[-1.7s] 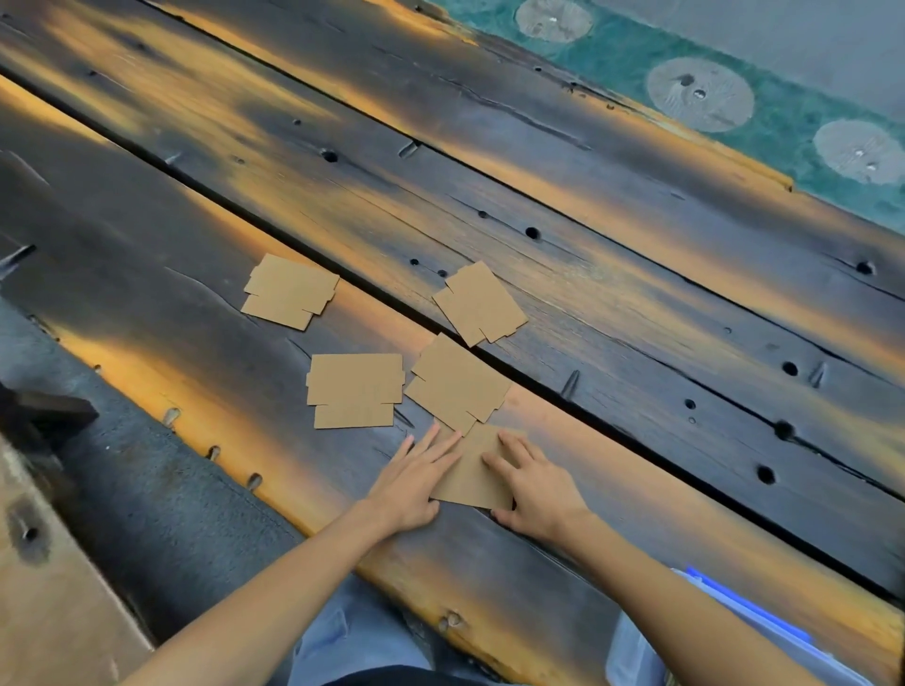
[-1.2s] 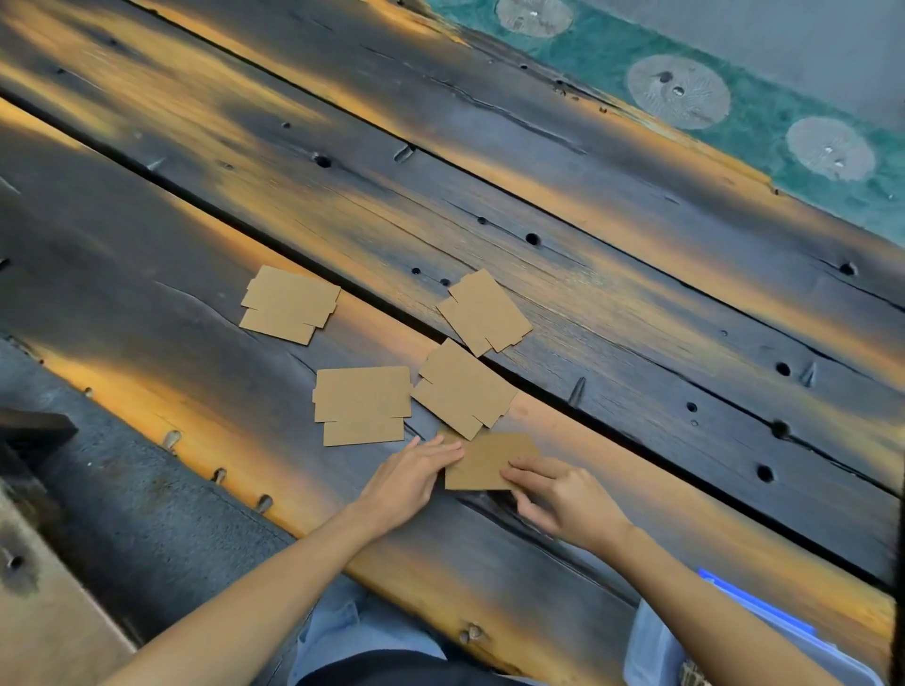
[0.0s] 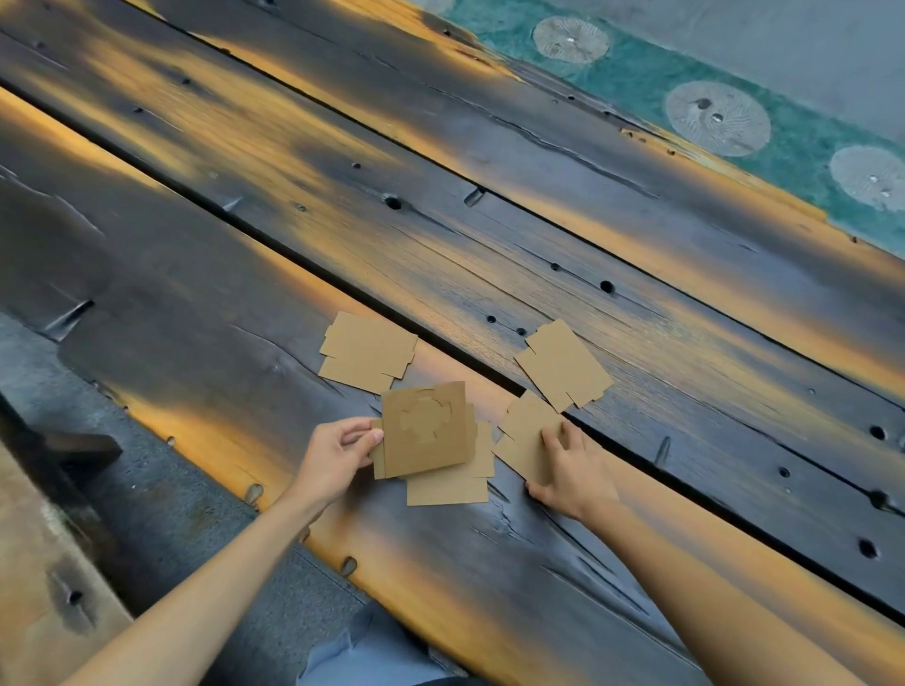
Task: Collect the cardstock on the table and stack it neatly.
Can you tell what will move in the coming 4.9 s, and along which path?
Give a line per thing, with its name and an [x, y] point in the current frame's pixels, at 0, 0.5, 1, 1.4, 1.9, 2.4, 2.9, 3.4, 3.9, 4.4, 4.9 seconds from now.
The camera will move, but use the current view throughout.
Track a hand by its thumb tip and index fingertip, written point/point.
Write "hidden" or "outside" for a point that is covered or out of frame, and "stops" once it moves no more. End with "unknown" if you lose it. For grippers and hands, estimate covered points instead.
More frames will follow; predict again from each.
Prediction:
brown cardstock piece: [424, 429] [407, 409] [411, 433] [405, 425] [394, 371] hidden hidden hidden hidden hidden hidden
brown cardstock piece: [530, 436] [547, 412] [475, 417] [467, 426] [458, 400] [454, 414] [424, 408] [417, 392] [433, 391] hidden hidden
brown cardstock piece: [563, 365] [563, 365] [563, 365] [563, 365] [563, 365] [563, 365] [563, 365] [558, 365] [556, 353] [456, 404] [421, 424]
left hand: [375, 437]/[388, 429] [367, 400]/[373, 397] [394, 397]/[413, 397] [393, 391]/[425, 386] [400, 385]/[419, 368] [412, 406]/[428, 387] [382, 396]/[392, 381] [379, 387]/[391, 373] [394, 385]/[405, 370] [400, 395]/[416, 378] [387, 428]/[398, 405]
right hand: [525, 487]/[547, 433] [574, 442]/[566, 429] [522, 395]/[505, 386] [514, 399]/[494, 390] [504, 405]/[500, 386] [502, 409]/[491, 391] [533, 390]/[551, 374] [551, 407]/[562, 385] [594, 369]/[578, 359] [514, 408]/[511, 387] [470, 421]/[480, 411]

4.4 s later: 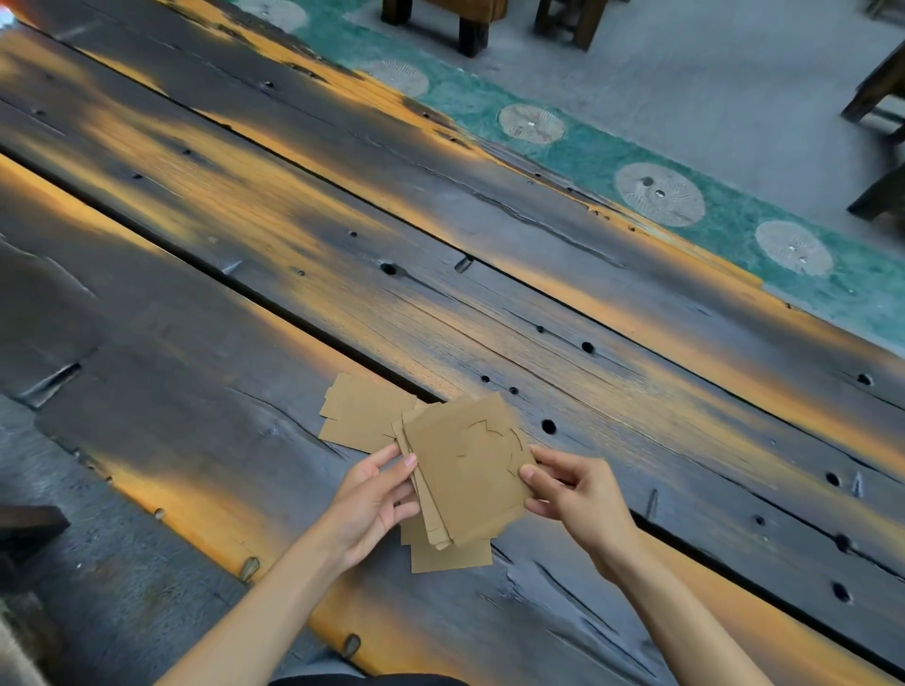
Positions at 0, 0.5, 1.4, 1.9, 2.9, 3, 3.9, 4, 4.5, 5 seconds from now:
brown cardstock piece: [468, 467] [432, 491] [332, 480] [320, 483] hidden hidden hidden hidden hidden hidden
brown cardstock piece: [448, 550] [448, 550] [439, 528] [420, 487] [371, 507] [369, 508] [295, 468] [290, 467] [301, 464] hidden
brown cardstock piece: [363, 412] [363, 412] [363, 412] [363, 412] [363, 412] [363, 412] [355, 410] [353, 408] [367, 403] [327, 422]
left hand: [417, 461]/[429, 442] [404, 494]/[411, 469] [309, 493]/[313, 469] [300, 496]/[303, 470] [342, 526]/[348, 492] [339, 526]/[346, 493] [268, 494]/[268, 471] [263, 494]/[263, 470] [279, 488]/[283, 469] [322, 467]/[320, 445]
right hand: [525, 470]/[520, 450] [484, 484]/[492, 473] [454, 580]/[441, 503] [450, 515]/[446, 509] [422, 490]/[416, 472] [418, 490]/[423, 468] [371, 433]/[393, 382] [367, 443]/[393, 387] [399, 408]/[397, 395] [374, 457]/[344, 426]

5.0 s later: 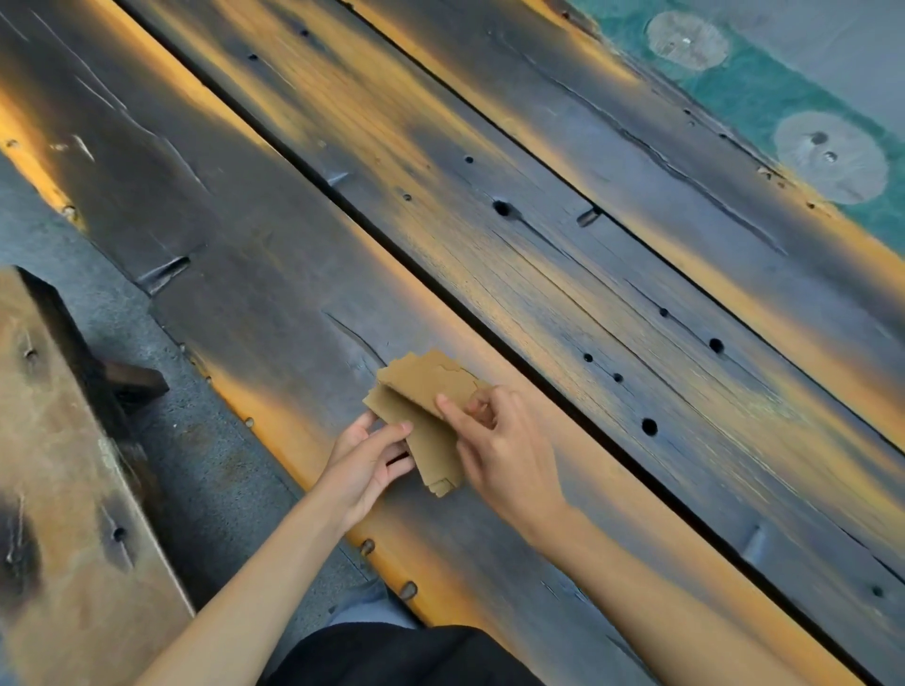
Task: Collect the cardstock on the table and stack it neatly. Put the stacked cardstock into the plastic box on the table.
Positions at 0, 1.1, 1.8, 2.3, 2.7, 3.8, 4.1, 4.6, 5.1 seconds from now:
brown cardstock piece: [431, 389] [456, 428] [520, 502] [604, 582] outside outside outside outside outside
left hand: [412, 427]/[412, 402] [429, 450]/[431, 417] [472, 474]/[470, 439] [551, 542]/[557, 501] [634, 643]/[640, 608] outside outside outside outside
right hand: [471, 434]/[445, 393] [497, 462]/[548, 439] [556, 537]/[559, 500] [632, 620]/[637, 582] outside/[737, 681] outside outside outside outside

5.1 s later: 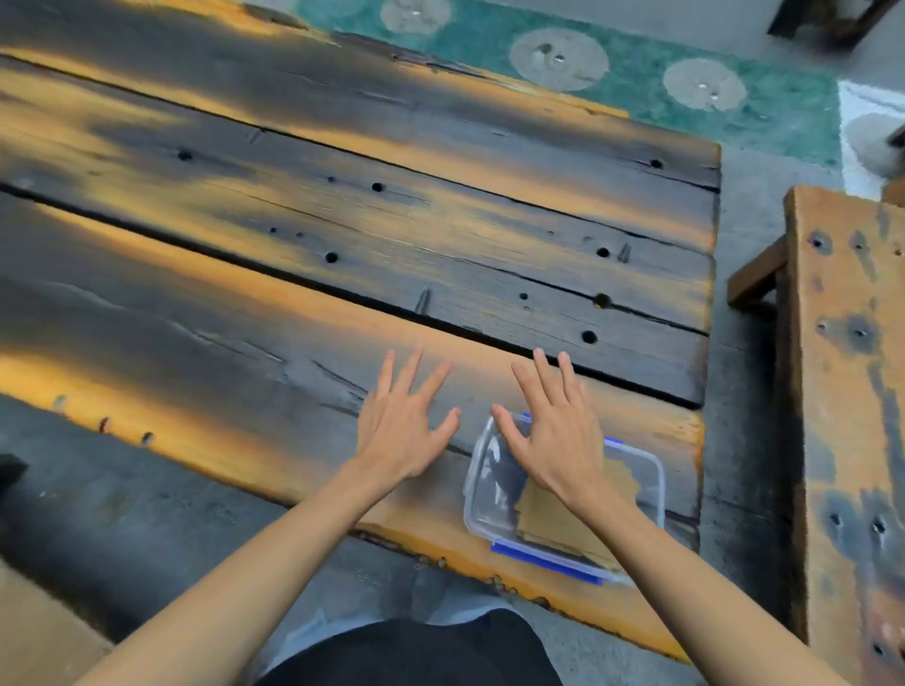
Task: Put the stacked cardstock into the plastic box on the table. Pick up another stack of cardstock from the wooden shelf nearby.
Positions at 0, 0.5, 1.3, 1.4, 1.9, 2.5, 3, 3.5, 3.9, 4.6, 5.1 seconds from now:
left hand: [459, 410]/[446, 357] [315, 466]/[272, 412] outside outside unknown
right hand: [498, 406]/[521, 365] [345, 451]/[356, 382] outside outside unknown

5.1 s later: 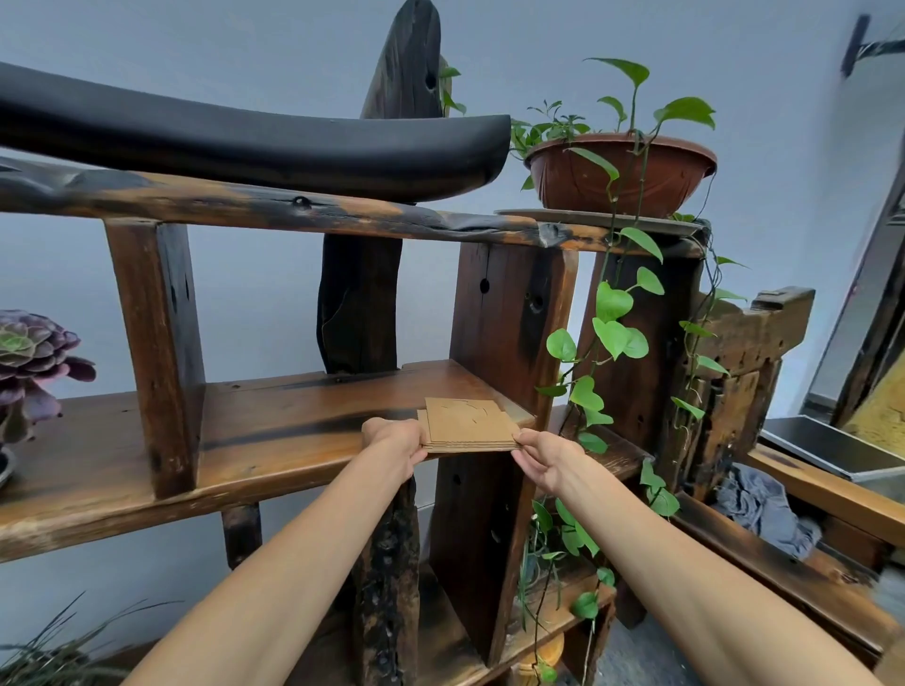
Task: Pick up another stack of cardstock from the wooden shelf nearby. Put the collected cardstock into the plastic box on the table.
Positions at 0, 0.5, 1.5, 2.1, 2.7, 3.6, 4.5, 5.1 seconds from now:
stack of brown cardstock: [468, 426] [503, 438] [714, 611] outside outside hidden hidden hidden
left hand: [424, 448]/[413, 432] [454, 457]/[452, 448] [643, 610]/[642, 582] outside outside unknown
right hand: [512, 442]/[512, 436] [552, 464]/[555, 453] [795, 679]/[791, 644] outside unknown

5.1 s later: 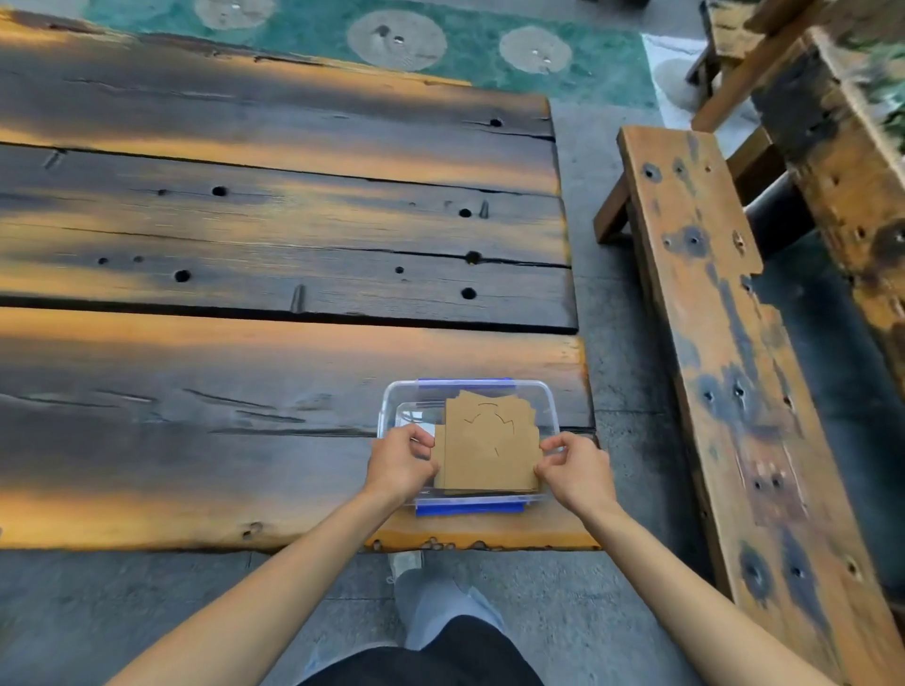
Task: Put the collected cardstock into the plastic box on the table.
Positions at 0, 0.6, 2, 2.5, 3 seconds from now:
stack of brown cardstock: [488, 444] [488, 445] [494, 455] [494, 455] [491, 462]
left hand: [435, 466]/[431, 449] [465, 459]/[435, 434] [487, 472]/[463, 454] [490, 469]/[446, 453] [486, 471]/[444, 434]
right hand: [544, 468]/[538, 453] [483, 425]/[490, 397] [473, 464]/[482, 429] [478, 462]/[475, 428] [474, 467]/[468, 432]

